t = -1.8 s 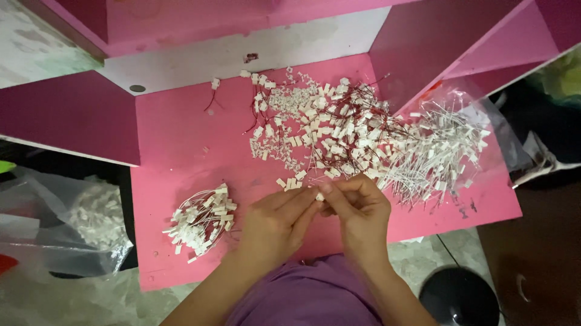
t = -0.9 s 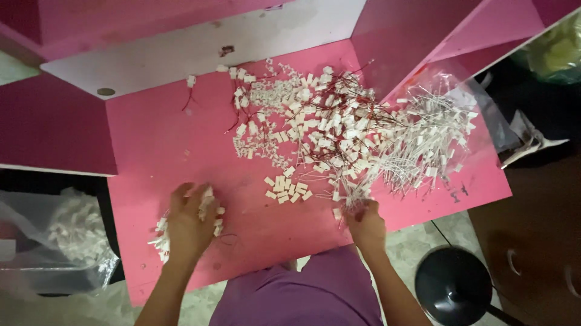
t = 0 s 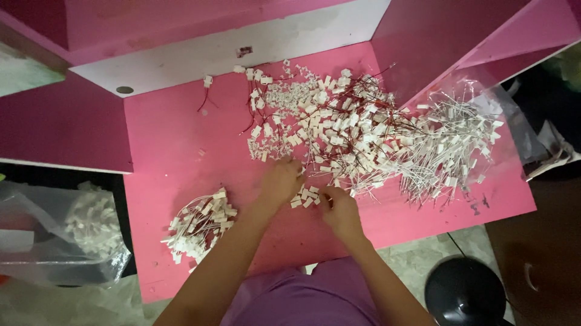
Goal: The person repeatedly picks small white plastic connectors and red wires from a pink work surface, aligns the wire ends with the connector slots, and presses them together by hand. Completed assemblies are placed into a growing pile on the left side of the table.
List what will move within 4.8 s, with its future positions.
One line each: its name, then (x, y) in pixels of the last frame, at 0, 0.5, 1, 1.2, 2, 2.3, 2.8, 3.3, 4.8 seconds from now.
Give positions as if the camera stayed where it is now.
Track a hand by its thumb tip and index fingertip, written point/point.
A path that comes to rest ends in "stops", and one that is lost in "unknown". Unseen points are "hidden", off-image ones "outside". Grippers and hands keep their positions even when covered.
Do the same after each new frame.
red wire with white plug: hidden hidden hidden hidden (323, 165) (326, 165) (330, 185) (329, 183) (331, 195)
left hand: (302, 176)/(298, 172) (321, 165)/(319, 154) (311, 159)/(309, 150) (310, 159)/(314, 147) (315, 175)/(309, 169) (316, 175)/(314, 168) (325, 189)/(333, 182) (325, 190)/(328, 188) (332, 206)/(333, 204)
right hand: (323, 198)/(322, 191) (333, 192)/(332, 190) (349, 163)/(346, 155) (348, 164)/(345, 150) (345, 155)/(341, 148) (357, 165)/(359, 154) (347, 190)/(343, 181) (337, 197)/(327, 191) (344, 194)/(337, 190)

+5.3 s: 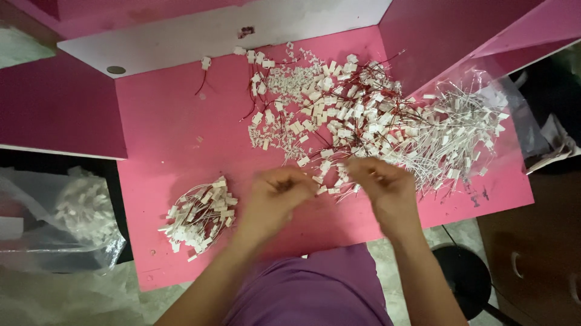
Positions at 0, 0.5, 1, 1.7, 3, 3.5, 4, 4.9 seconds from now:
red wire with white plug: (292, 187) (263, 209) (253, 207) (259, 213) (293, 219) (303, 217) (310, 204) (318, 219)
small white connector housing: hidden hidden hidden (307, 178) (328, 200) (322, 207) (321, 201) (335, 209)
left hand: (310, 189)/(315, 188) (278, 188)/(279, 192) (267, 184)/(266, 191) (275, 194)/(274, 198) (298, 216)/(292, 223) (300, 218)/(290, 222) (307, 210)/(307, 217) (282, 160)/(279, 156)
right hand: (351, 169)/(344, 165) (311, 160)/(306, 152) (288, 182)/(288, 168) (301, 180)/(301, 175) (330, 209)/(319, 196) (327, 207)/(316, 201) (327, 201)/(322, 199) (337, 201)/(331, 204)

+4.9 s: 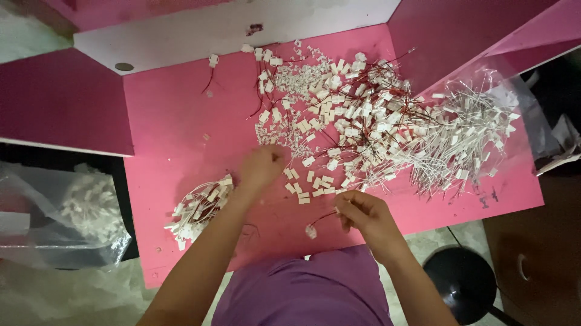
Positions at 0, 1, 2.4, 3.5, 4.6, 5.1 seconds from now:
red wire with white plug: (321, 220) (302, 211) hidden (314, 217) (314, 230) (336, 240)
small white connector housing: (339, 210) (331, 197) (333, 194) (331, 200) (319, 202) (350, 230)
red wire with white plug: hidden hidden hidden (332, 181) (321, 185) (289, 168)
tiny white plastic clip: (276, 156) (327, 187) (333, 190) hidden hidden hidden
left hand: (286, 160)/(284, 156) (324, 195)/(330, 180) (323, 202)/(329, 186) (331, 184)/(327, 181) (320, 165)/(324, 163) (293, 168)/(286, 158)
right hand: (341, 202)/(334, 205) (337, 188)/(329, 191) (346, 193)/(343, 193) (336, 189)/(328, 187) (317, 211)/(317, 203) (349, 218)/(347, 226)

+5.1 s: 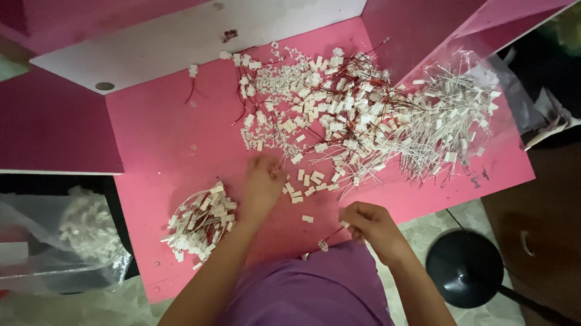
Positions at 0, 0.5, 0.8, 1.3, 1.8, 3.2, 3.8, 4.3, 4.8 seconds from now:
red wire with white plug: (332, 235) (348, 239) (349, 234) (360, 211) (362, 203) (351, 231) (323, 213) (325, 246) (344, 227)
small white connector housing: (345, 224) (362, 226) (365, 224) hidden hidden (374, 220) (359, 227) (345, 233) (378, 202)
red wire with white plug: (278, 169) (267, 179) stops
white wire with white plug: hidden hidden hidden (344, 189) (346, 180) (359, 193) (338, 172) (320, 194) (321, 225)
left hand: (283, 169)/(276, 160) (338, 185)/(336, 174) (331, 189)/(324, 180) (334, 195)/(335, 191) (335, 188)/(332, 194) (348, 182)/(352, 154) (338, 181)/(343, 179) (326, 156)/(331, 156) (348, 203)/(351, 208)
right hand: (343, 212)/(342, 221) (359, 209)/(358, 226) (364, 208)/(359, 209) (361, 178)/(363, 173) (374, 190)/(380, 190) (364, 205)/(359, 205) (342, 198)/(350, 191) (334, 223)/(326, 216) (375, 177)/(370, 179)

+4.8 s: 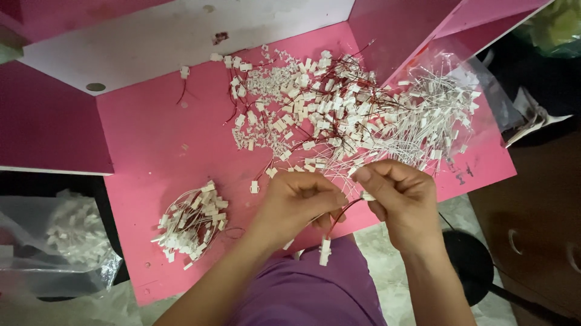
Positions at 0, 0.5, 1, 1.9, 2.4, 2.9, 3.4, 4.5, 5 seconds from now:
red wire with white plug: (336, 222) (336, 227) (327, 220) (339, 204) (335, 194) (329, 194) (319, 196) stops
small white connector housing: (368, 197) (367, 199) (360, 197) (353, 198) (341, 191) (335, 190) (327, 192) stops
white wire with white plug: (313, 220) (315, 221) (337, 193) (340, 201) (331, 190) (322, 189) (311, 198) (311, 190) (306, 197)
left hand: (339, 197)/(342, 202) (330, 194)/(340, 205) (335, 197)/(336, 200) (329, 208)/(330, 211) (332, 200)/(326, 205) (326, 194)/(323, 200) (323, 196)/(317, 198) (313, 190)/(314, 195) (321, 199)/(316, 192)
right hand: (365, 172)/(360, 175) (362, 177)/(357, 176) (358, 178)/(354, 181) (362, 179)/(351, 185) (345, 182)/(340, 178) (339, 181)/(334, 180) (333, 179)/(330, 177) (333, 177)/(325, 185) (328, 176)/(320, 191)

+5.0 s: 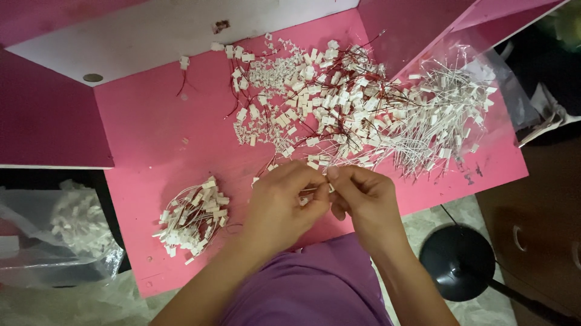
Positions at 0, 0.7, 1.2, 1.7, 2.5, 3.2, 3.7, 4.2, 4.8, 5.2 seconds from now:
red wire with white plug: (318, 189) (322, 188) (319, 188) (318, 187) (311, 198) (306, 206) (311, 203) (305, 186) (310, 186) (311, 184)
small white connector housing: (330, 187) (331, 185) (327, 186) (327, 186) (324, 194) (322, 200) (326, 198) (315, 184) (318, 185) (321, 186)
white wire with white plug: (310, 191) (312, 197) (313, 190) (314, 187) (306, 199) (300, 208) (309, 201) (301, 188) hidden hidden
left hand: (325, 194)/(320, 186) (323, 192)/(320, 184) (322, 194)/(317, 185) (321, 189)/(315, 184) (319, 195)/(320, 181) (305, 192)/(309, 191) (259, 137)/(259, 131) (304, 175)/(307, 168) (313, 181)/(313, 170) (307, 179)/(312, 168)
right hand: (332, 170)/(324, 185) (338, 166)/(328, 178) (334, 167)/(322, 177) (335, 170)/(323, 181) (330, 170)/(320, 178) (331, 185)/(323, 191) (327, 186)/(324, 194) (318, 169)/(309, 179) (321, 177)/(318, 182) (322, 173)/(318, 182)

